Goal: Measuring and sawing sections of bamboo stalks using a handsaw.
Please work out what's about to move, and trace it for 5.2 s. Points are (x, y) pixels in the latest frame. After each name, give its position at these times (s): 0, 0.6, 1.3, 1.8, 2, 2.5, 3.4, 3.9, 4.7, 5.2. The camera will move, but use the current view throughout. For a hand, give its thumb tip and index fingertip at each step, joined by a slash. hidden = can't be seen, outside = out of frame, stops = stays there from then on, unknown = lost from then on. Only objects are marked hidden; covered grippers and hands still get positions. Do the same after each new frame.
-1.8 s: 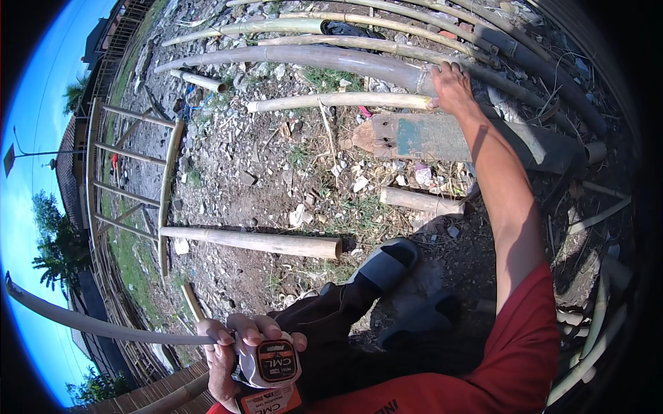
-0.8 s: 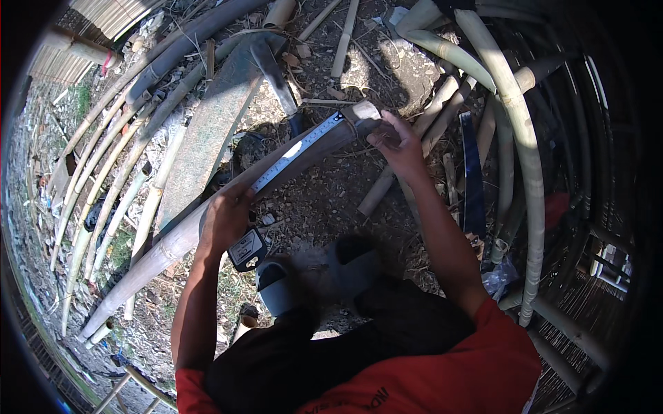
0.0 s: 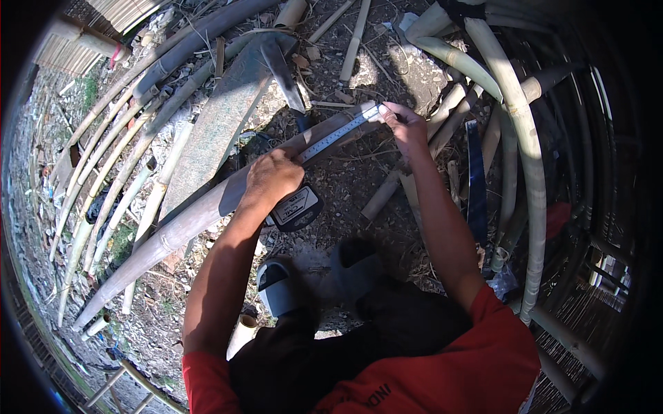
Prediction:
tape measure with card tag: (287, 197) (166, 272) (197, 278) (201, 276) (200, 276) (201, 278) (247, 313) (255, 313) (233, 300) (233, 300)
long thick grey-brown bamboo pole: (228, 197) (182, 228) (207, 226) (198, 232) (203, 232) (204, 231) (246, 214) (227, 226) (238, 223) (286, 197)
left hand: (295, 166)/(293, 157) (176, 238)/(173, 237) (195, 242)/(191, 243) (193, 240)/(189, 238) (194, 238)/(189, 237) (194, 240)/(190, 238) (256, 282)/(255, 280) (265, 287)/(253, 286) (260, 210)/(260, 198) (255, 210)/(252, 195)
right hand: (380, 111)/(382, 105) (385, 111)/(387, 107) (460, 112)/(460, 104) (316, 163)/(316, 154) (280, 186)/(287, 176) (269, 189)/(280, 163) (275, 209)/(274, 177) (275, 206)/(275, 171) (279, 211)/(275, 172) (412, 236)/(441, 207)

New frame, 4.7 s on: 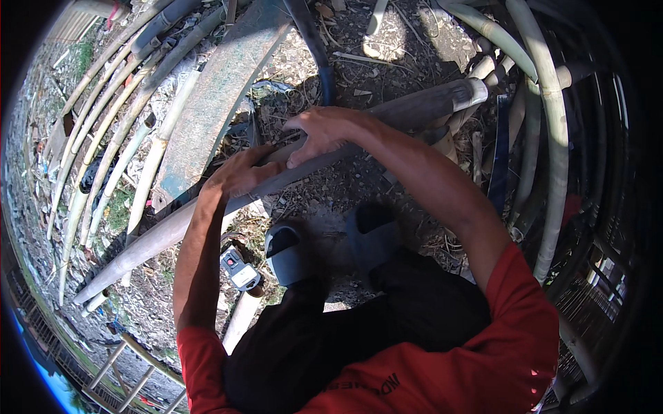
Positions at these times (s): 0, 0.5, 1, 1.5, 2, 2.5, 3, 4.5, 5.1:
long thick grey-brown bamboo pole: (254, 181) (290, 157) (280, 135) (281, 142) (283, 158) (288, 189) (278, 173) (252, 184) (247, 183)
short thick tan bamboo piece: (443, 147) (442, 169) (331, 88) (311, 105) (318, 110) (283, 163) (292, 172) stops
handsaw with wooden handle: (498, 176) (498, 176) (498, 176) (498, 176) (498, 176) (498, 176) (501, 210) (338, 382) (341, 368)
left hand: (274, 168)/(273, 155) (268, 167)/(264, 151) (301, 129)/(283, 111) (278, 141)/(265, 125) (283, 153)/(265, 152) (311, 179)/(289, 164) (285, 173)/(256, 148) (312, 160)/(271, 152) (308, 164)/(271, 147)
right hand: (296, 169)/(290, 127) (432, 206)/(464, 178) (345, 154)/(379, 112) (317, 172)/(341, 119) (333, 191)/(367, 145) (301, 222)/(320, 178) (472, 228)/(494, 221) (384, 326)/(378, 313) (383, 359)/(378, 343)

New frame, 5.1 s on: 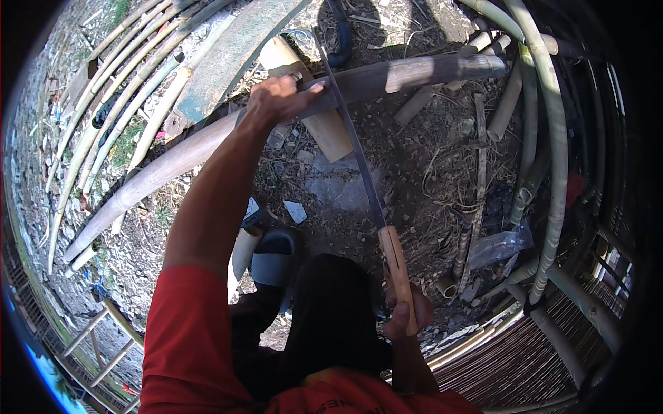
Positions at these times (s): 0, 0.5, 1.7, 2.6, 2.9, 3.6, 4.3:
long thick grey-brown bamboo pole: (264, 109) (260, 112) stops
handsaw with wooden handle: (371, 197) (374, 209) (359, 124) (341, 93) (359, 120) (378, 196) (382, 196)
left hand: (325, 88)/(290, 83) (327, 85)/(297, 90) (320, 113)/(303, 82) stops
right hand: (403, 293)/(393, 283) (403, 291)/(392, 276) (392, 223)/(385, 230) (383, 218)/(375, 223) (392, 214)/(379, 220) (400, 272)/(392, 266) (404, 260)/(394, 259)

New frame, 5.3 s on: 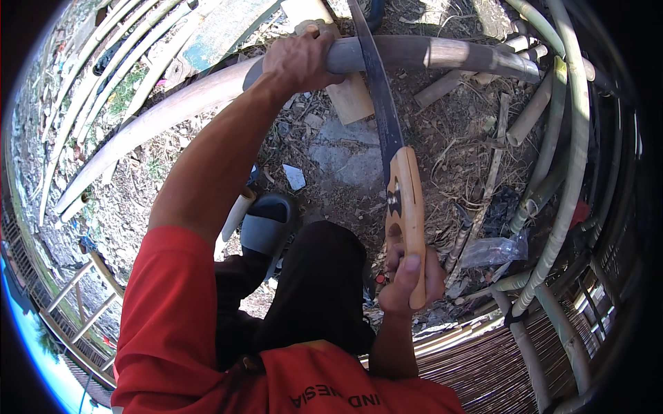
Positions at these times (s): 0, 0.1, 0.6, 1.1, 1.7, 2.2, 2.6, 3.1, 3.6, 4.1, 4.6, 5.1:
handsaw with wooden handle: (391, 135) (390, 96) (392, 148) (395, 178) (382, 75) (384, 148) (387, 151) (390, 162) (379, 93) (376, 90) (386, 162) (391, 175)
right hand: (413, 252)/(398, 248) (412, 231)/(398, 232) (412, 253)/(395, 249) (412, 271)/(394, 264) (404, 196)/(388, 199) (406, 240)/(389, 241) (408, 236)/(396, 235) (410, 250)/(395, 245) (402, 197)/(388, 199) (395, 211)/(385, 216) (403, 256)/(392, 256) (404, 264)/(391, 267)

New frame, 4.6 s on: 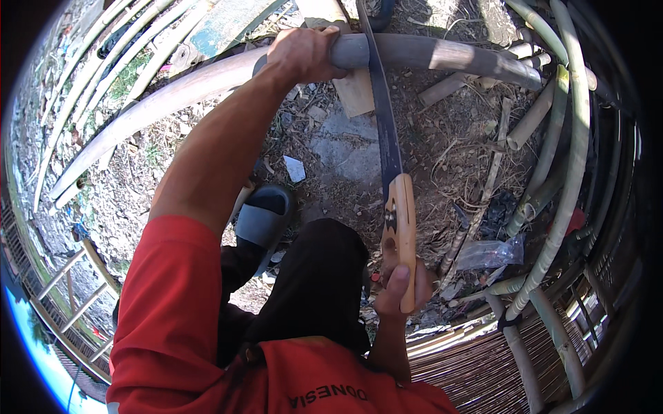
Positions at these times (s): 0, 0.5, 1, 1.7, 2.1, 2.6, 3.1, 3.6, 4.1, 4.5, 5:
handsaw with wooden handle: (391, 155) (396, 169) (391, 119) (394, 180) (391, 183) (384, 138) (381, 79) (382, 114) (385, 177) (385, 172) (388, 172)
left hand: (344, 70)/(331, 36) (346, 70)/(327, 40) (347, 71)/(330, 40) (344, 74)/(328, 44) (342, 68)/(326, 39) (348, 75)/(328, 48) (342, 75)/(329, 48) (342, 74)/(330, 45) (341, 77)/(330, 47) stops
right hand: (405, 250)/(393, 251) (407, 257)/(392, 262) (404, 213)/(392, 227) (401, 257)/(392, 264) (397, 264)/(388, 264) (392, 225)/(385, 229) (395, 201)/(386, 210) (389, 217)/(384, 217) (392, 242)/(384, 241) (396, 243)/(386, 239) (398, 234)/(391, 246)

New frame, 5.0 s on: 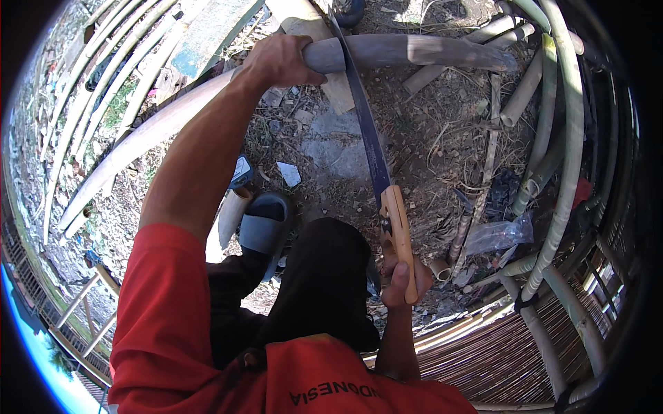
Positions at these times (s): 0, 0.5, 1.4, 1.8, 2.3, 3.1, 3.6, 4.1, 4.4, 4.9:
tape measure with card tag: (240, 171) (240, 171) (240, 171) (240, 171) (240, 171) (240, 171) (232, 147) (258, 175) (280, 202) (293, 204)
long thick grey-brown bamboo pole: (249, 75) (257, 71) (156, 121) (149, 107) (136, 146) (230, 206) (256, 182) stops
handsaw with wooden handle: (378, 166) (365, 116) (459, 180) (451, 222) (432, 214) stops
left hand: (319, 81)/(306, 53) (319, 79)/(305, 54) (325, 82)/(310, 48) (319, 50)/(306, 28) (189, 137)/(174, 97) (254, 118)/(240, 90) (249, 147)/(218, 133) (256, 172)/(269, 158) (290, 202)/(303, 195) (309, 223)/(308, 196)
right hand: (393, 227)/(389, 240) (387, 201)/(380, 208) (436, 273)/(432, 267) (400, 284)/(413, 282) (381, 185)/(394, 164) (340, 202)/(353, 179) (308, 211)/(315, 185) (292, 210)/(299, 182) (296, 203)/(300, 181) (300, 199)/(310, 190)

